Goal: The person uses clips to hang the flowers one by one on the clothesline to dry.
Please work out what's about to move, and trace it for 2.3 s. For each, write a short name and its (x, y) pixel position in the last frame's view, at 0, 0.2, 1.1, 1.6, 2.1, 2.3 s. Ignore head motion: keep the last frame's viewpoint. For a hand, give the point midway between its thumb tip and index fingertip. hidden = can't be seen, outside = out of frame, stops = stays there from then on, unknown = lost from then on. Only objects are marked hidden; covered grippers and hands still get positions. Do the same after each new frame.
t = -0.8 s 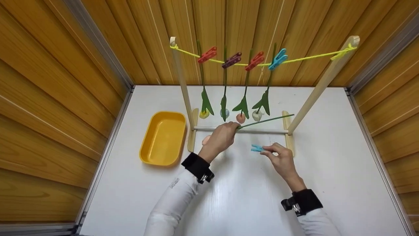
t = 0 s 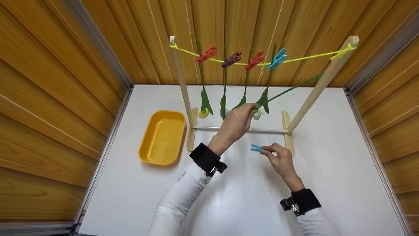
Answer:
pink tulip with long green stem: (262, 104) (264, 100) (266, 93) (267, 93) stops
light blue clothespin: (257, 148) (257, 148) (274, 133) (299, 104) (316, 67) (317, 58)
left hand: (260, 111) (263, 108) (265, 100) (267, 101) stops
right hand: (264, 153) (265, 152) (282, 137) (310, 109) (329, 71) (330, 60)

